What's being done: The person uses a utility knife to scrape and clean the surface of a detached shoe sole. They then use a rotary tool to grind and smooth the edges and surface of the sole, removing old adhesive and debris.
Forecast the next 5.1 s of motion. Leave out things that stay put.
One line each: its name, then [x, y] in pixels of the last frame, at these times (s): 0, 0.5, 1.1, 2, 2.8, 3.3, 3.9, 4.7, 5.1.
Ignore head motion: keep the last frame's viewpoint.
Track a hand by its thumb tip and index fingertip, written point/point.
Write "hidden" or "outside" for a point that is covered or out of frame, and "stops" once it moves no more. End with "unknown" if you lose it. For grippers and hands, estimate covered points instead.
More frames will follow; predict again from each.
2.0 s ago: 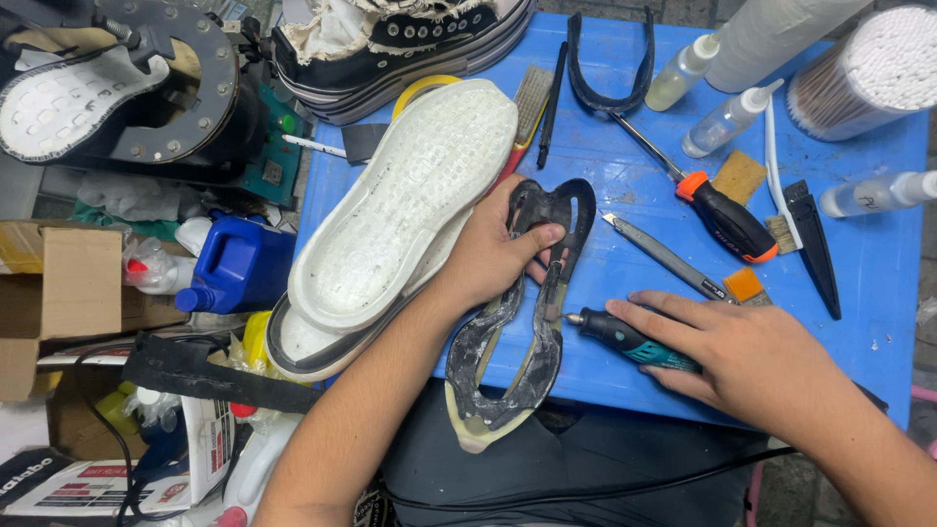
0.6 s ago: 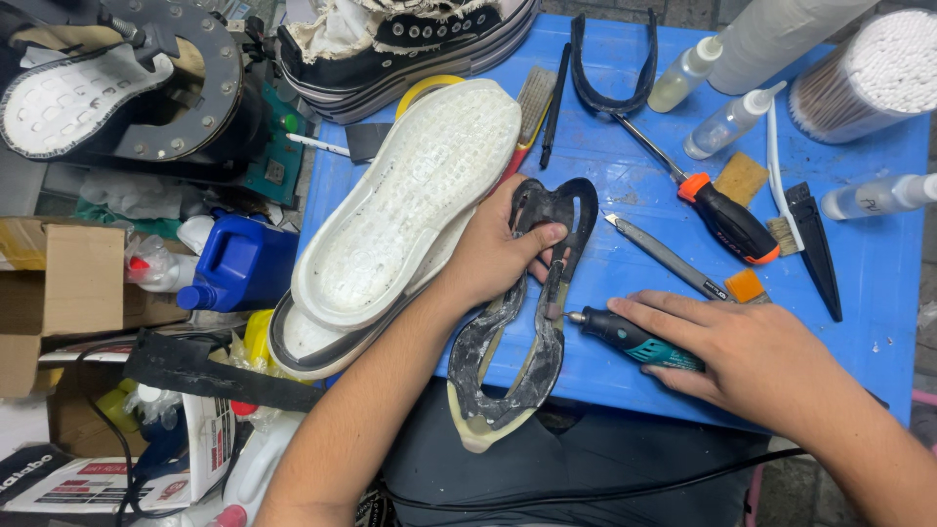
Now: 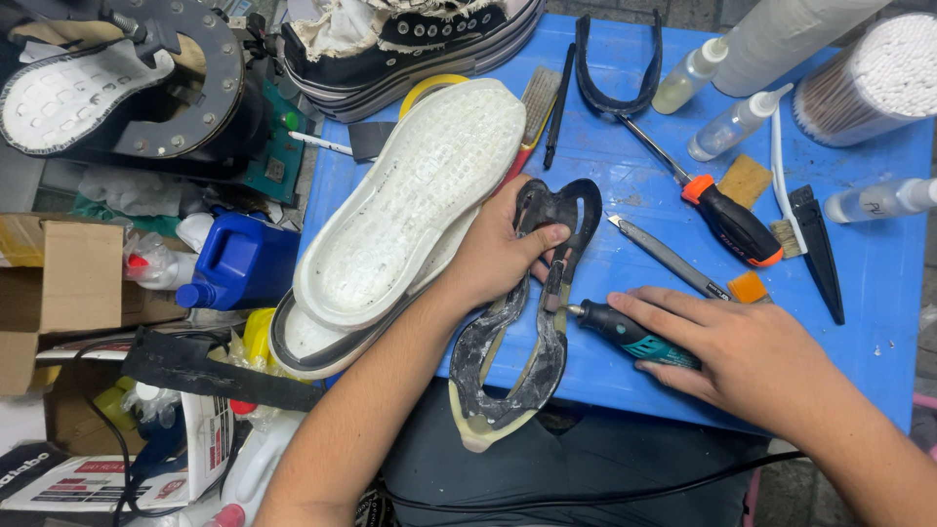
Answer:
black cut-out shoe sole: [550, 307] [551, 307] [549, 306] [550, 307] [551, 307] [552, 306] [551, 303] [573, 309] [569, 315]
black and teal rotary tool: [644, 340] [651, 338] [643, 337] [641, 337] [638, 343] [649, 335] [651, 351] [668, 359] [658, 358]
left hand: [565, 229]/[556, 209] [566, 228]/[556, 209] [565, 228]/[556, 210] [564, 229]/[556, 208] [567, 231]/[555, 211] [567, 229]/[553, 211] [567, 226]/[554, 209] [573, 285]/[563, 250] [577, 302]/[559, 287]
right hand: [650, 376]/[608, 296] [662, 375]/[614, 296] [655, 373]/[610, 297] [648, 370]/[602, 293] [648, 374]/[600, 299] [662, 373]/[616, 295] [669, 383]/[615, 310] [680, 391]/[633, 314] [673, 389]/[622, 315]

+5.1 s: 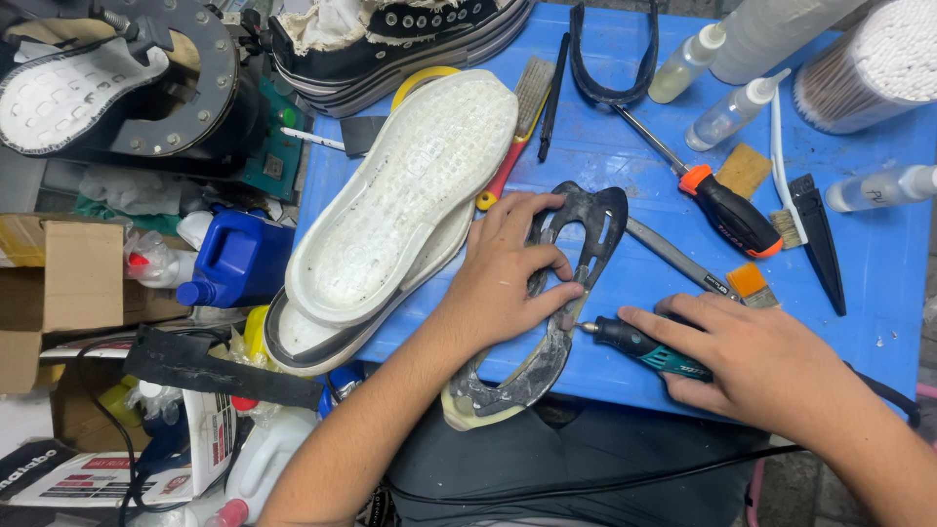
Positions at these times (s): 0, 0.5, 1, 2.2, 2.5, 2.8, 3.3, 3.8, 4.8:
right hand: [672, 384]/[620, 310] [670, 390]/[618, 315] [674, 396]/[618, 320] [679, 388]/[615, 318] [686, 386]/[615, 320] [684, 392]/[610, 325] [688, 398]/[616, 333] [685, 408]/[616, 338] [671, 400]/[620, 331]

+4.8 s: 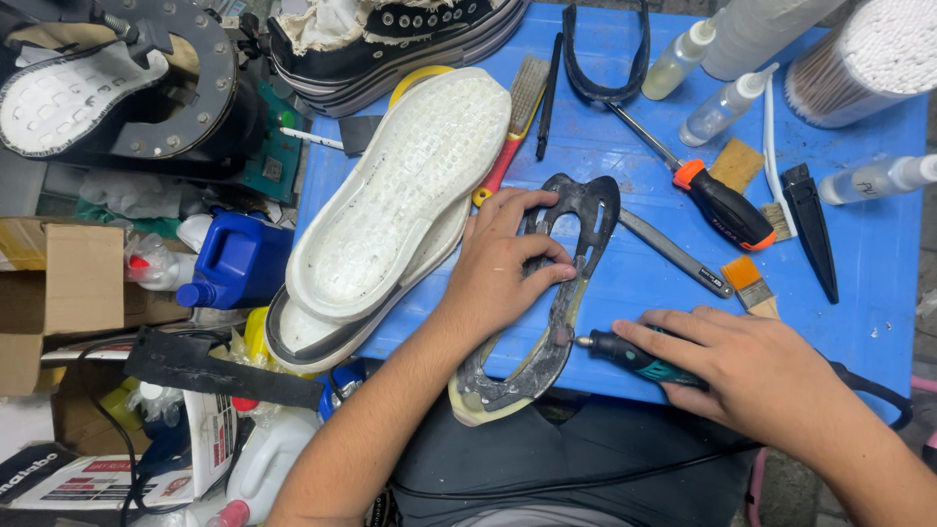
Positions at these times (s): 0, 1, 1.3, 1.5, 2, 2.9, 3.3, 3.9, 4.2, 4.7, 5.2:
black cut-out shoe sole: [565, 299] [567, 308] [581, 262] [582, 256] [591, 242] [593, 246] [592, 246] [588, 241] [585, 235] [580, 232] [576, 226]
black and teal rotary tool: [650, 363] [672, 367] [687, 359] [686, 352] [677, 334] [677, 341] [680, 336] [672, 353] [674, 342] [672, 352] [673, 353]
left hand: [570, 279]/[561, 267] [581, 289]/[556, 272] [584, 246]/[563, 236] [584, 239]/[562, 220] [586, 262]/[585, 183] [589, 260]/[587, 233] [589, 258]/[587, 232] [586, 255]/[582, 227] [583, 250]/[580, 221] [581, 245]/[577, 217] [579, 237]/[577, 217]
right hand: [669, 392]/[617, 324] [691, 403]/[644, 326] [698, 397]/[659, 320] [698, 389]/[660, 312] [688, 369]/[651, 295] [686, 373]/[648, 302] [689, 372]/[654, 298] [682, 380]/[646, 311] [682, 378]/[649, 303] [678, 385]/[644, 310] [682, 390]/[651, 315]

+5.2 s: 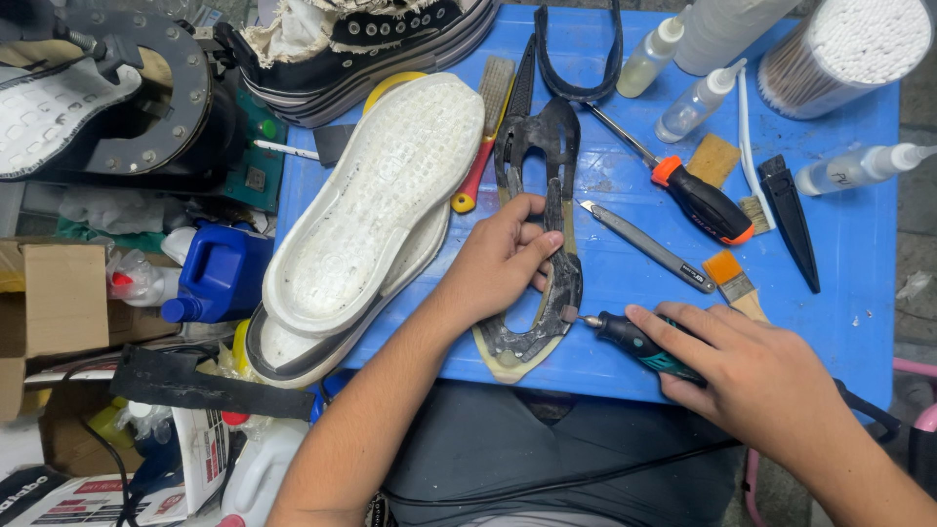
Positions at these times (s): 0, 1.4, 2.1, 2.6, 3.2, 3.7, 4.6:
black and teal rotary tool: [656, 350] [653, 361] [654, 336] [639, 340] [639, 336] [644, 325] [655, 314]
left hand: [558, 236]/[557, 216] [556, 231]/[554, 217] [561, 237]/[567, 233] stops
right hand: [667, 387]/[632, 312] [663, 399]/[630, 324] [659, 374]/[630, 296] [647, 372]/[609, 298] [645, 371]/[604, 297] [646, 361]/[611, 280] [655, 350]/[622, 271]

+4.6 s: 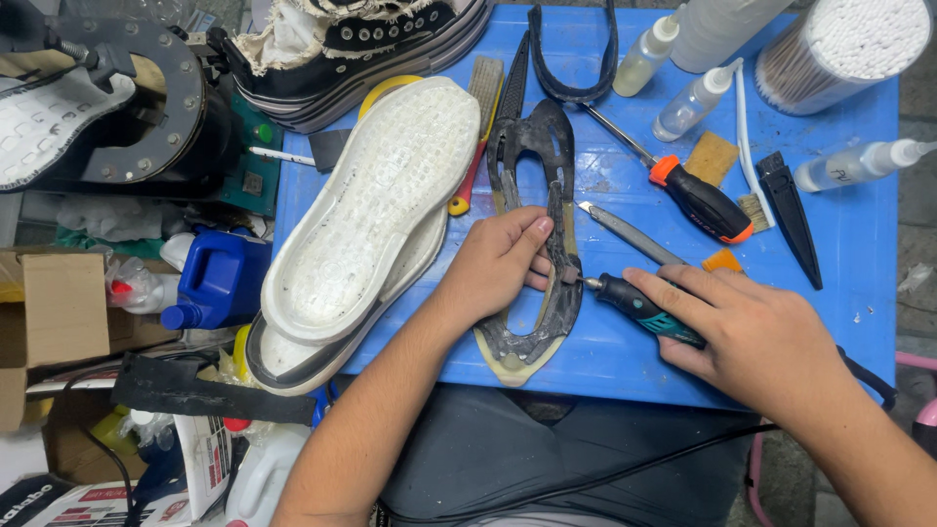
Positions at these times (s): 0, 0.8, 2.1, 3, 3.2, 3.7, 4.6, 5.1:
black cut-out shoe sole: [559, 234] [560, 235] [555, 234] [556, 235] [555, 233] [554, 233] [550, 233] [547, 211]
black and teal rotary tool: [656, 313] [652, 308] [636, 357] [639, 356] [638, 361] [645, 355] [653, 339] [677, 353]
left hand: [548, 220]/[560, 234] [548, 221]/[558, 238] [544, 217]/[552, 234] [544, 216]/[555, 232] [544, 214]/[557, 229] [543, 215]/[555, 230] [542, 212]/[556, 223] [564, 240]/[542, 187]
right hand: [656, 350]/[623, 271] [652, 346]/[623, 267] [652, 390]/[602, 317] [655, 390]/[606, 320] [654, 394]/[606, 324] [657, 389]/[612, 313] [665, 372]/[627, 302] [690, 389]/[657, 313]

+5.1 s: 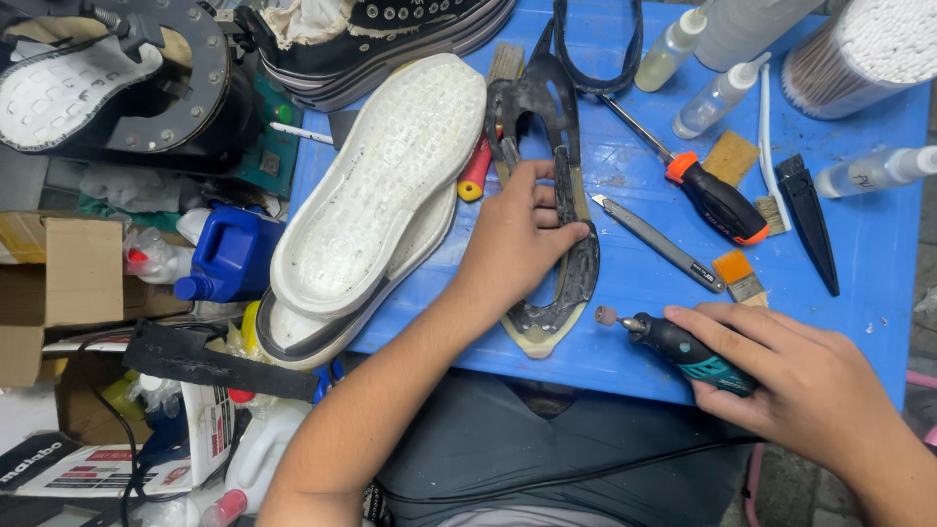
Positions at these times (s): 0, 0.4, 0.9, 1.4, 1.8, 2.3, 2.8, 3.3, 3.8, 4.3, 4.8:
black cut-out shoe sole: [567, 202] [566, 202] [544, 193] stops
black and teal rotary tool: [691, 354] [701, 346] [702, 342] [673, 334] [667, 348] [671, 337] [667, 354] [663, 348] [658, 344] stops
left hand: [582, 232]/[563, 178] [535, 256]/[495, 198] [536, 253]/[527, 240] [542, 265]/[525, 247] [537, 261]/[521, 243] stops
right hand: [702, 391]/[673, 312] [707, 384]/[689, 301] [702, 379]/[687, 295] [680, 370]/[647, 290] [673, 379]/[633, 303] [676, 372]/[633, 292] [678, 383]/[629, 306] [673, 378]/[632, 305] [662, 376]/[623, 301] stops

